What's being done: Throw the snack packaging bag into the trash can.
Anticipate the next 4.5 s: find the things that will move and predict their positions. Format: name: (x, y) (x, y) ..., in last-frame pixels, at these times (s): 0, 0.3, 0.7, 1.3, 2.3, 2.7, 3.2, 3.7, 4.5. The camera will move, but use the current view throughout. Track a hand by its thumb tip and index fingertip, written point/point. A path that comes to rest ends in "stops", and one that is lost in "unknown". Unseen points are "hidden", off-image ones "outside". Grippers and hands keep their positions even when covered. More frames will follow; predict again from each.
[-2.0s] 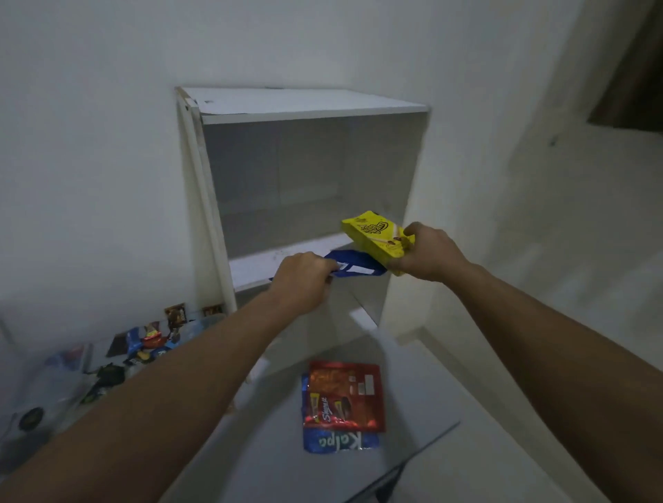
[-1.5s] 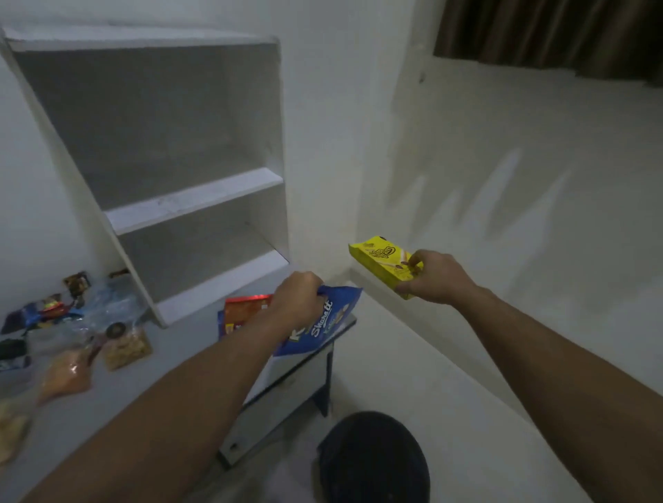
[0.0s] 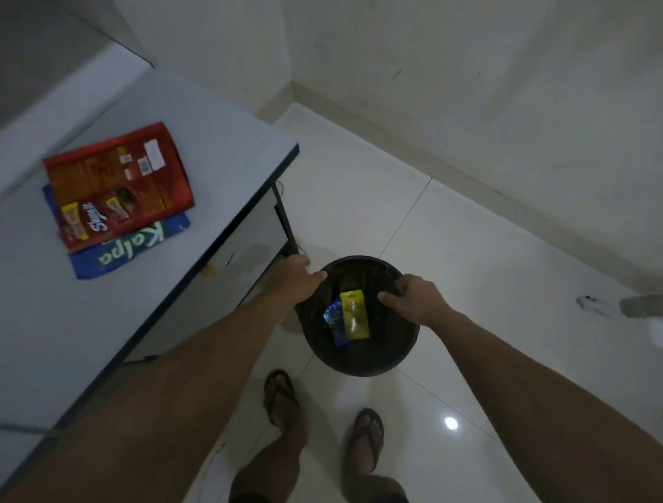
blue Kalpa snack pouch: (124, 247) (124, 247) (124, 247) (136, 238) (279, 231) (342, 300) (336, 324) (359, 306) (359, 306)
red snack pouch: (119, 187) (119, 187) (119, 187) (127, 187) (378, 181) (420, 279) (380, 314) (352, 329) (352, 329)
left hand: (326, 271)/(308, 265) (302, 228)/(283, 228) (164, 183)/(154, 189) (55, 203)/(68, 210) (240, 234)/(226, 202) (325, 307)/(323, 289) (336, 328)/(328, 311) (326, 314)/(300, 293) outside
right hand: (378, 294)/(395, 292) (337, 232)/(364, 213) (214, 175)/(247, 151) (152, 182)/(183, 179) (419, 194)/(428, 199) (459, 295)/(470, 302) (408, 320)/(410, 321) (399, 309)/(407, 308) outside

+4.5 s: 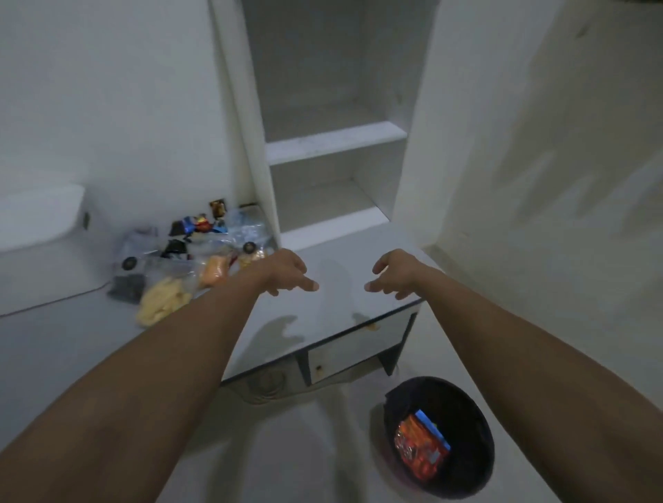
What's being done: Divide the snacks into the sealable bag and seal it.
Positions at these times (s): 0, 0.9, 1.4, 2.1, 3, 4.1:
zip bag of dark snacks: (128, 276) (114, 260) (108, 254) (75, 253) outside outside
left hand: (318, 286)/(304, 272) (119, 275)/(111, 279) (124, 251)/(112, 247) (84, 236)/(85, 252) outside/(3, 276) outside
right hand: (364, 287)/(376, 274) (162, 256)/(176, 248) (155, 238)/(166, 237) (122, 249)/(123, 251) (41, 254)/(42, 258) (47, 235)/(42, 230)

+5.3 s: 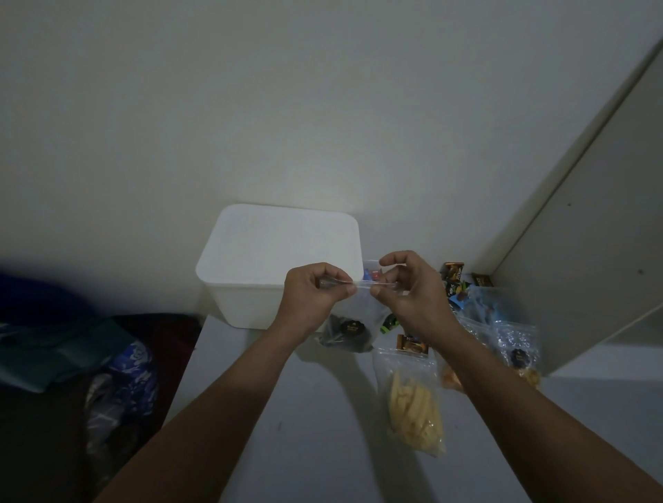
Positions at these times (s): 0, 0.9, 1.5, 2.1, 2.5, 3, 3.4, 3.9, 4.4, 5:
zip bag of dark snacks: (349, 319) (343, 320) (347, 307) (346, 315) (356, 302) (349, 309) (348, 308) (345, 338) (342, 337) (364, 329)
left hand: (354, 289)/(351, 284) (352, 286)/(338, 259) (341, 278)/(334, 259) (335, 275)/(330, 262) (327, 266)/(328, 255) (346, 281)/(352, 286) (347, 294)/(354, 299) (326, 315)/(329, 311) (320, 320)/(311, 315) (385, 371)/(382, 372)
right hand: (372, 289)/(381, 264) (364, 285)/(375, 260) (378, 283)/(384, 267) (384, 278)/(393, 264) (387, 275)/(400, 263) (379, 288)/(389, 272) (372, 288)/(380, 271) (369, 307)/(374, 296) (366, 313)/(365, 304) (428, 370)/(432, 363)

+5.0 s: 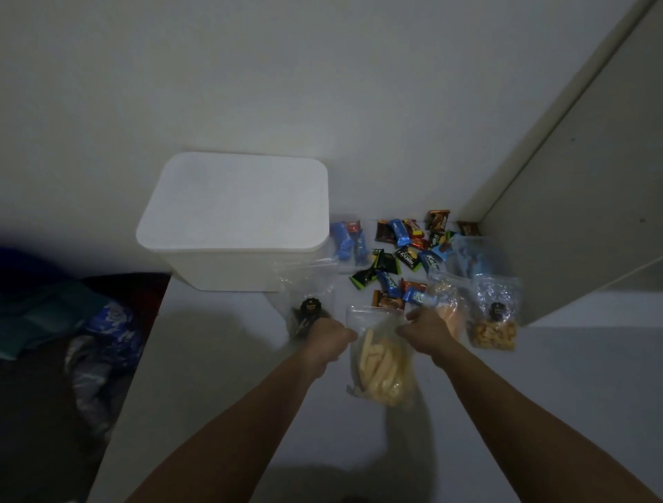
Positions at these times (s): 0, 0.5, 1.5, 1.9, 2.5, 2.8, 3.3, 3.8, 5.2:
zip bag of yellow stick snacks: (381, 359) (394, 376) (407, 301) (408, 297) (411, 299) (415, 300) (411, 306) (414, 298) (416, 278)
left hand: (355, 334)/(351, 335) (367, 336)/(361, 333) (379, 277)/(378, 257) (381, 263)/(377, 253) (382, 253)/(384, 249) (401, 257)/(400, 252) (420, 259)/(419, 254) (429, 255)/(433, 252) (399, 215)/(409, 222)
right hand: (400, 330)/(406, 322) (400, 332)/(408, 335) (445, 277)/(438, 260) (454, 264)/(449, 258) (447, 258)/(449, 260) (451, 257)/(455, 258) (443, 259)/(447, 259) (440, 258)/(442, 258) (473, 242)/(491, 231)

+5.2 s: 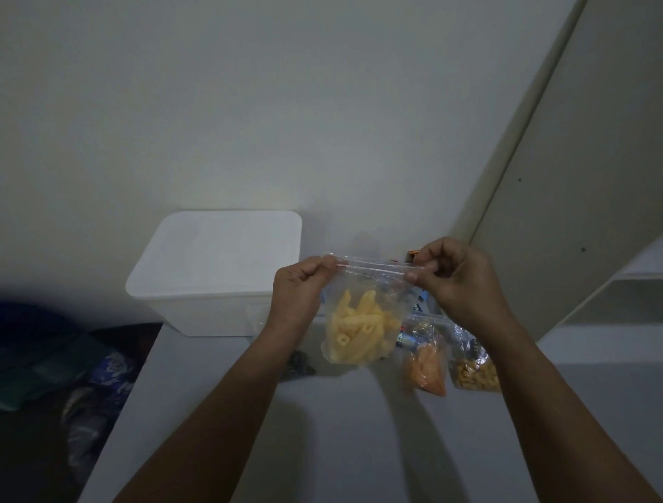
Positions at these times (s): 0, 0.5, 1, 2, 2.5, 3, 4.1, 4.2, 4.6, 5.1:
zip bag of yellow stick snacks: (364, 313) (360, 304) (362, 320) (303, 367) (324, 382) stops
zip bag of orange snacks: (425, 363) (425, 363) (425, 363) (425, 363) (415, 363) (416, 352) (395, 322) (396, 321) (392, 322) (391, 316)
left hand: (333, 255)/(344, 260) (351, 266)/(356, 276) (330, 284)/(353, 300) (277, 349)/(270, 344) (346, 338)/(346, 326) (405, 363)/(402, 349) (387, 342)/(385, 309) (384, 327)/(386, 305) (370, 287)/(373, 284) (373, 273)/(374, 271)
right hand: (406, 276)/(417, 265) (390, 281)/(396, 263) (386, 286)/(384, 295) (331, 333)/(328, 329) (412, 327)/(413, 328) (428, 346)/(428, 345) (415, 318)/(406, 305) (419, 315)/(405, 309) (419, 293)/(413, 291) (420, 274)/(416, 273)

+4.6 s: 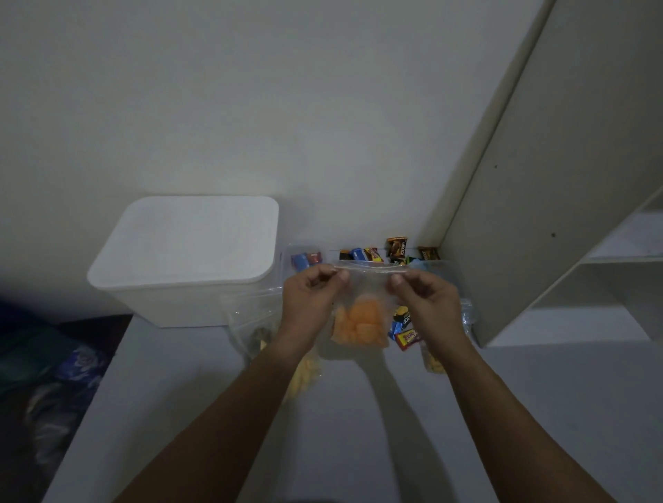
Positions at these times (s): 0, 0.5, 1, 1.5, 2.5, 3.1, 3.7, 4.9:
zip bag of orange snacks: (363, 309) (358, 303) (354, 303) (355, 311) (351, 309) (354, 307) (352, 298) (343, 326)
left hand: (346, 274)/(349, 270) (348, 259)/(349, 258) (348, 256)/(350, 253) (362, 263)/(363, 262) (359, 268)/(361, 266) (349, 266)/(346, 263) (342, 263)/(346, 280) (332, 286)/(346, 293)
right hand: (395, 280)/(389, 278) (395, 260)/(391, 259) (388, 260)/(385, 263) (377, 263)/(378, 268) (381, 267)/(381, 267) (390, 270)/(395, 270) (377, 272)/(381, 272) (370, 280)/(368, 295)

